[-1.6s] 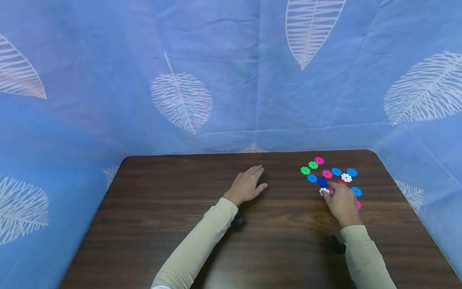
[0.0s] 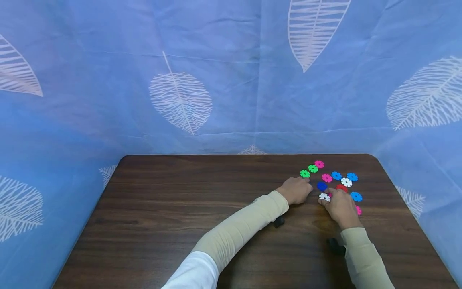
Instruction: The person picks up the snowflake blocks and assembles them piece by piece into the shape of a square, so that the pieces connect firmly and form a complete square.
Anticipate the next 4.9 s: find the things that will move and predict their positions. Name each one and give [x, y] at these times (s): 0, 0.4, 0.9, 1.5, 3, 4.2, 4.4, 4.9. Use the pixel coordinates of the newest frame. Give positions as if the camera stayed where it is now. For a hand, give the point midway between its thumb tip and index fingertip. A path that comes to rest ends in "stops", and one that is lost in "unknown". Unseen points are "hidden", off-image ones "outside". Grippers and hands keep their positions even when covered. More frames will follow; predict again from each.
light blue snowflake block: hidden hidden hidden [281, 200] [253, 202] [250, 206] [248, 206] [244, 207]
white snowflake block: [325, 197] [325, 199] [324, 199] [305, 195] [262, 203] [256, 207] [255, 207] [249, 206]
left hand: [314, 194] [313, 192] [310, 193] [288, 202] [261, 203] stops
right hand: [328, 198] [331, 200] [329, 199] [311, 193] [268, 199] [264, 203] [262, 203] [269, 204]

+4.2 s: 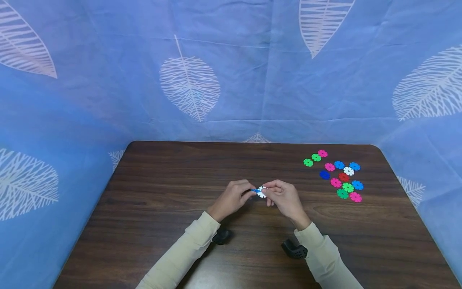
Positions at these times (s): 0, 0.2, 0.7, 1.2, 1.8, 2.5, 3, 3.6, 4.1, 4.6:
light blue snowflake block: [255, 191] [253, 191] [249, 192] [240, 189] [233, 186] [233, 186] [234, 187] [239, 187] [243, 192] [244, 195]
white snowflake block: [261, 192] [260, 192] [255, 191] [245, 188] [238, 185] [238, 185] [239, 186] [244, 186] [248, 191] [250, 193]
pink snowflake block: [355, 197] [355, 197] [355, 197] [355, 197] [354, 196] [356, 195] [341, 180] [287, 180] [265, 190] [261, 193]
left hand: [263, 193] [264, 193] [266, 192] [256, 188] [250, 186] [249, 185] [250, 187] [257, 188] [260, 193] [261, 195]
right hand: [268, 189] [267, 189] [273, 190] [325, 189] [365, 193] [366, 195] [346, 179] [293, 180] [271, 190] [267, 193]

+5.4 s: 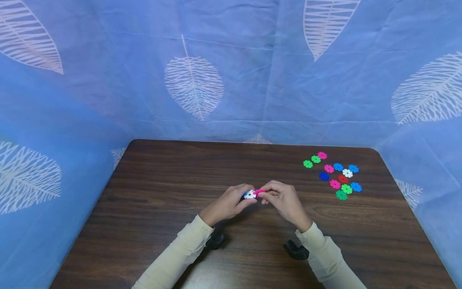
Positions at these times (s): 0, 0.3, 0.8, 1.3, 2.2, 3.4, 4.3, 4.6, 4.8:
white snowflake block: [250, 195] [250, 196] [250, 198] [240, 194] [236, 192] [232, 188] hidden hidden hidden
pink snowflake block: [259, 193] [259, 194] [259, 196] [248, 191] [244, 189] [240, 185] [246, 186] [249, 189] [249, 190]
dark green snowflake block: [341, 195] [341, 195] [341, 195] [341, 195] [341, 192] [321, 189] [271, 185] [263, 187] [260, 189]
left hand: [263, 198] [263, 199] [263, 198] [252, 196] [250, 193] [246, 188] [253, 190] stops
right hand: [264, 195] [263, 195] [270, 196] [308, 191] [348, 195] [328, 187] [276, 182] [268, 183] [266, 185]

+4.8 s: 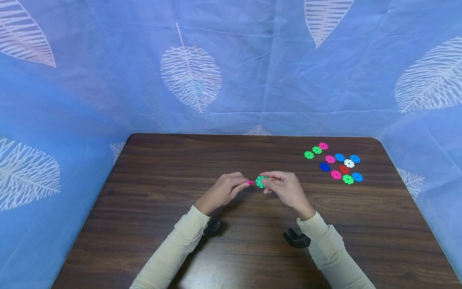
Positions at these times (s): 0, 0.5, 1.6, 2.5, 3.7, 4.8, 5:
pink snowflake block: [250, 183] [250, 186] [249, 187] [248, 189] [235, 181] stops
dark green snowflake block: [261, 182] [259, 185] [257, 185] [256, 187] [242, 177] stops
left hand: [255, 185] [257, 189] [256, 190] [258, 193] [248, 178] stops
right hand: [266, 178] [264, 181] [262, 182] [262, 183] [348, 178] [355, 179] [355, 178]

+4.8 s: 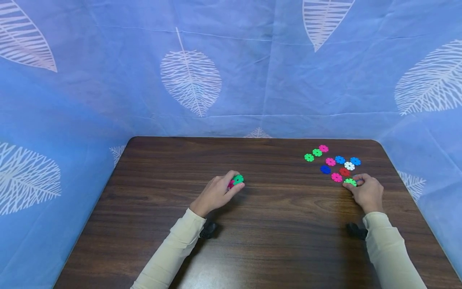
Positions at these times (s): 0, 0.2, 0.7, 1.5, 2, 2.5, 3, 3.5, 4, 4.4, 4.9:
pink snowflake block: [231, 185] [232, 185] [234, 186] [239, 188] [239, 189] [241, 190] [243, 191] [240, 192] [235, 189] [232, 191] [226, 190]
dark green snowflake block: [238, 180] [239, 180] [241, 181] [246, 183] [247, 185] [248, 186] [250, 188] [248, 188] [241, 184] [234, 183] [225, 182]
light green snowflake block: [350, 183] [350, 183] [322, 175] [278, 172] [260, 180] [257, 182] [258, 183] [255, 184] [248, 178] [237, 175] [226, 174]
left hand: [247, 182] [248, 183] [251, 184] [255, 187] [256, 189] [258, 191] [260, 192] [259, 191] [252, 186] [243, 182] [234, 178]
right hand: [355, 182] [355, 181] [329, 173] [284, 172] [266, 180] [263, 182] [263, 184] [263, 181] [278, 183] [298, 179] [341, 175]

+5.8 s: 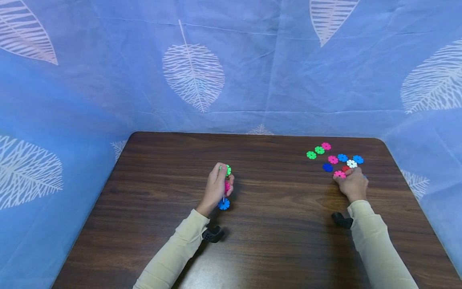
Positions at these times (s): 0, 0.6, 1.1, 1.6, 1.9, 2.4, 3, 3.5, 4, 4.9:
light blue snowflake block: [224, 204] [225, 205] [229, 208] [230, 210] [230, 211] [231, 210] [232, 212] [233, 210] [227, 207] [227, 206]
white snowflake block: [224, 197] [225, 198] [229, 201] [231, 203] [231, 204] [231, 204] hidden hidden [228, 201] hidden
pink snowflake block: [227, 186] [228, 187] [233, 189] [235, 192] [236, 192] [236, 192] [238, 194] [239, 193] [233, 191] [232, 190]
light green snowflake block: [227, 170] [228, 171] [231, 172] [235, 175] [235, 175] [236, 174] [238, 176] [240, 176] [229, 173] [228, 172]
pink snowflake block: [339, 174] [316, 168] [275, 171] [252, 174] [246, 176] [244, 176] [246, 179] [247, 177] [242, 174] [240, 172]
left hand: [233, 169] [232, 170] [237, 172] [240, 174] [240, 174] [242, 174] [245, 176] [247, 170] [243, 171] [241, 170]
right hand: [347, 177] [323, 167] [279, 172] [257, 176] [252, 178] [249, 178] [249, 180] [251, 179] [273, 179] [335, 168]

